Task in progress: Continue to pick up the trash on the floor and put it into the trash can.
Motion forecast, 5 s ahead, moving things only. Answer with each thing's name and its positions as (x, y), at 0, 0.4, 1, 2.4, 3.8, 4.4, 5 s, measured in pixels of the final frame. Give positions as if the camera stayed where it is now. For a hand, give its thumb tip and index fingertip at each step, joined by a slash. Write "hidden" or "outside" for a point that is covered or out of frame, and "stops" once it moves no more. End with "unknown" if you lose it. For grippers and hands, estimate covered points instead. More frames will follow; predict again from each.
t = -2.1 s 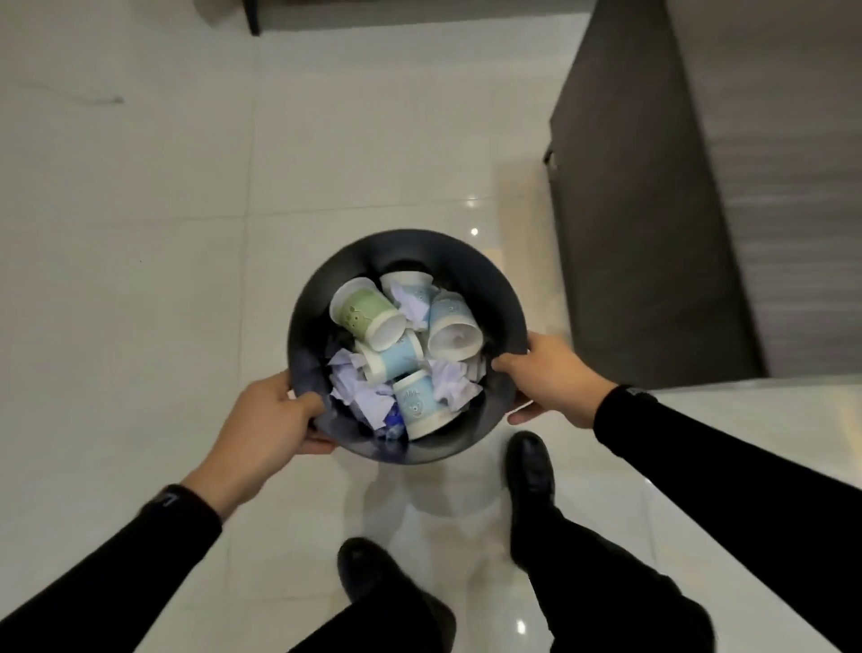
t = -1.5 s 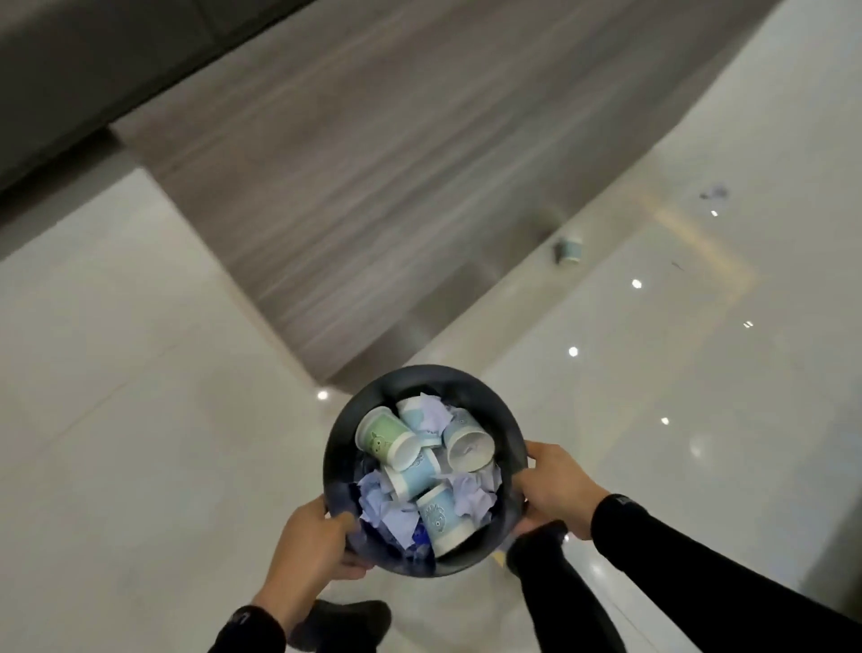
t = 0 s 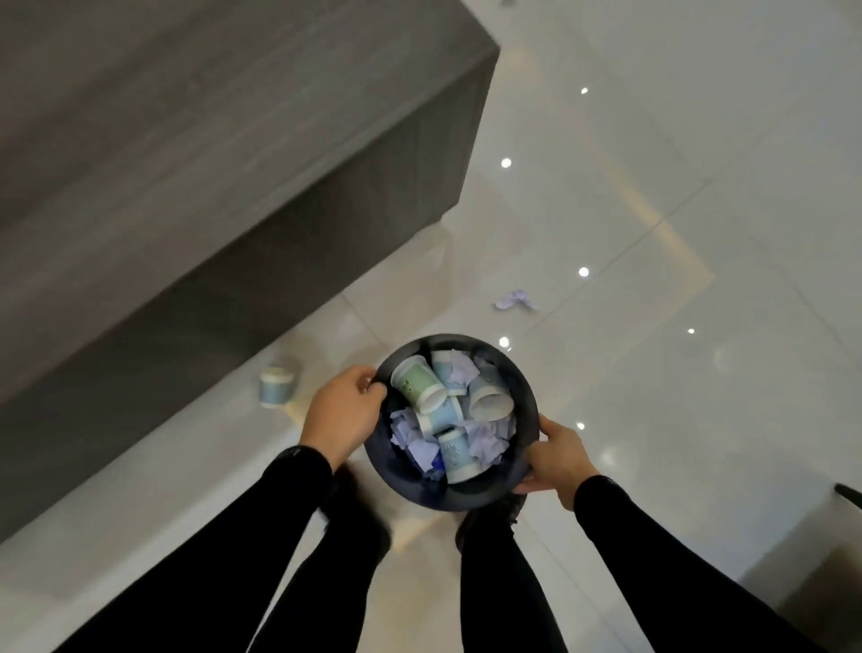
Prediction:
black round trash can: (451, 423) (461, 411) (471, 401) (471, 401) (471, 401) (543, 388) outside
blue and white paper cup: (276, 386) (276, 386) hidden (493, 378) outside stops
left hand: (377, 384)/(374, 370) (335, 386)/(338, 376) (295, 373)/(295, 362) (473, 367)/(471, 375) (437, 350)/(441, 348) (506, 321)/(512, 319) outside
right hand: (534, 461)/(508, 425) (522, 434)/(517, 410) (522, 308)/(514, 309) (551, 308)/(538, 303) (530, 419)/(556, 397) (609, 467)/(595, 453) outside

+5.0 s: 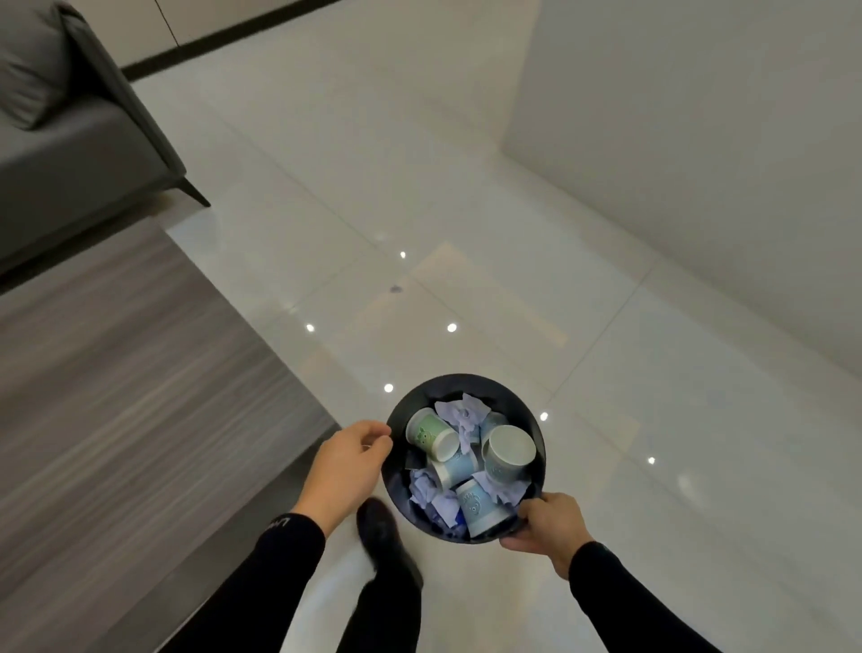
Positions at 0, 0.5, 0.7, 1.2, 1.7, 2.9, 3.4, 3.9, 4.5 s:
black round trash can: (463, 458) (419, 274) (399, 234) (347, 159) (322, 173) (332, 183) (332, 183) (332, 183) (341, 199)
small white paper scrap: (396, 288) (396, 288) (396, 288) (396, 288) (396, 288) (396, 288) (361, 236) (319, 172) hidden
left hand: (387, 438)/(396, 433) (381, 255)/(389, 251) (359, 197)/(367, 199) (310, 138)/(315, 138) (291, 160)/(295, 165) (370, 258)/(371, 260) (393, 285)/(393, 290) (313, 170)/(311, 168) (307, 196)/(306, 195)
right hand: (510, 522)/(513, 517) (471, 290)/(466, 282) (448, 233)/(444, 239) (368, 140)/(377, 155) (341, 151)/(345, 158) (320, 187)/(317, 192) (331, 196)/(326, 201) (339, 161)/(337, 167) (365, 193)/(367, 199)

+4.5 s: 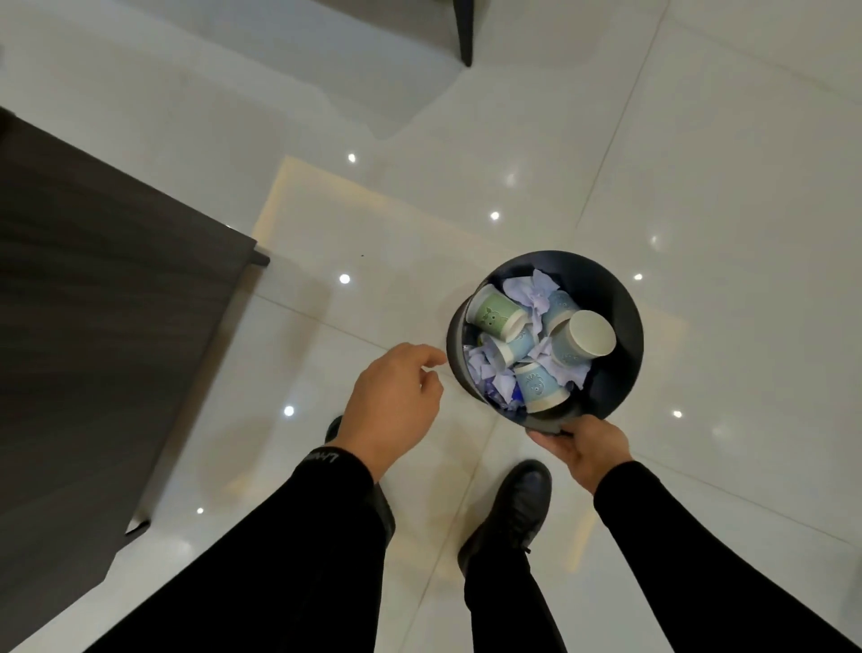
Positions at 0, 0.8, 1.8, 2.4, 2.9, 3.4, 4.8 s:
black round trash can: (547, 342) outside outside outside outside outside outside
left hand: (427, 369)/(441, 351) outside outside outside outside outside outside
right hand: (555, 428)/(556, 417) outside outside outside outside outside outside

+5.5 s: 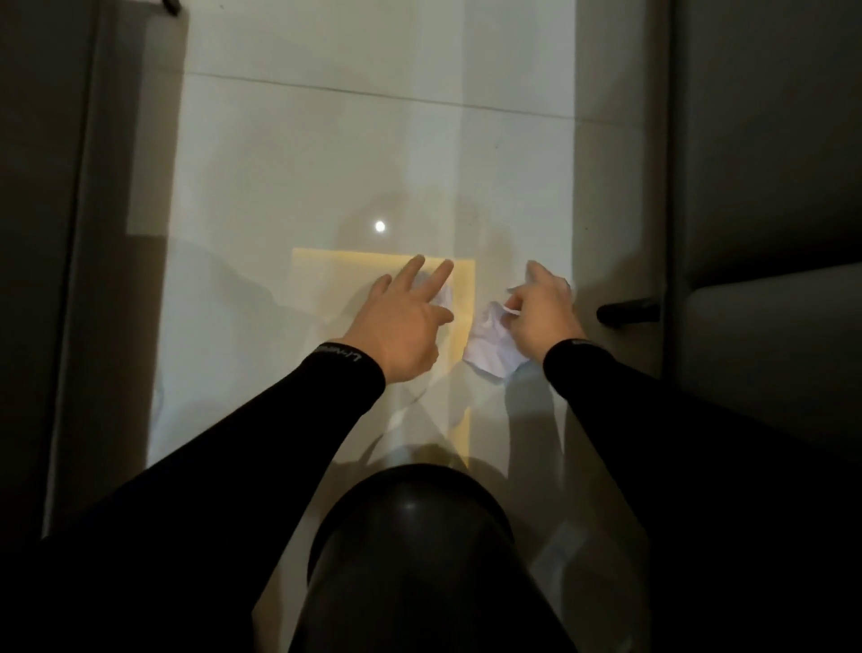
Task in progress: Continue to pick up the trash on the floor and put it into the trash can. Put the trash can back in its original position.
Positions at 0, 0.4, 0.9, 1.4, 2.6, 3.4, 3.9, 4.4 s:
black round trash can: (424, 572) (424, 572) (424, 572) outside hidden hidden hidden hidden
large crumpled white paper: (494, 342) (453, 368) outside outside hidden hidden hidden hidden
small crumpled white paper: (435, 288) (379, 346) outside hidden hidden hidden hidden hidden
left hand: (431, 339)/(448, 311) (390, 416)/(398, 361) outside outside unknown
right hand: (505, 303)/(509, 308) (491, 362)/(487, 365) outside outside unknown

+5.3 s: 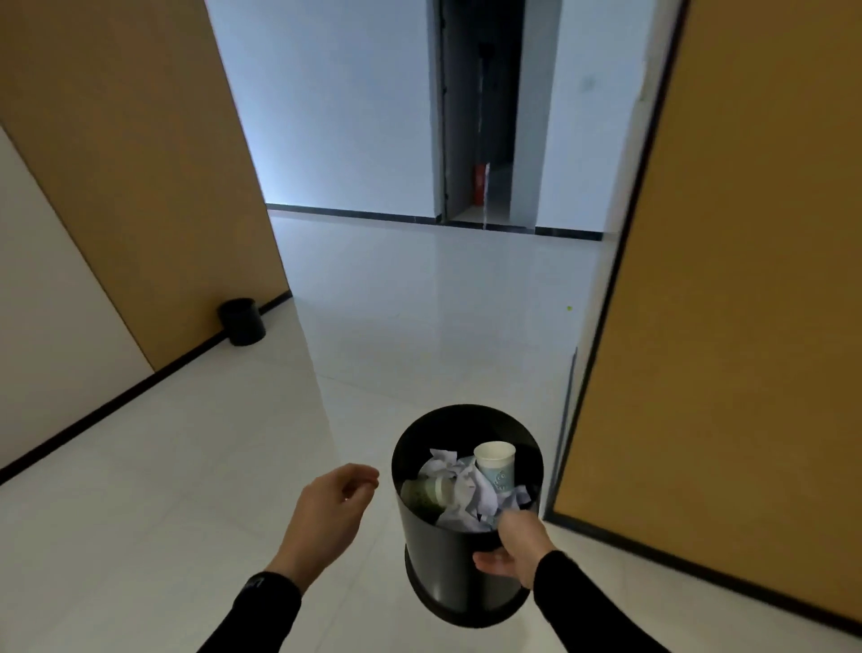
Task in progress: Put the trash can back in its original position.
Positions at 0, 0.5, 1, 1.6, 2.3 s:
black round trash can: (467, 513) (427, 349) (447, 313) (500, 332) (516, 422)
left hand: (369, 487)/(386, 481) (365, 327)/(373, 323) (415, 265)/(419, 264) (485, 296)/(486, 301) (493, 365)/(494, 365)
right hand: (493, 516)/(488, 516) (439, 355)/(438, 357) (450, 322)/(448, 321) (480, 342)/(481, 336) (489, 420)/(489, 425)

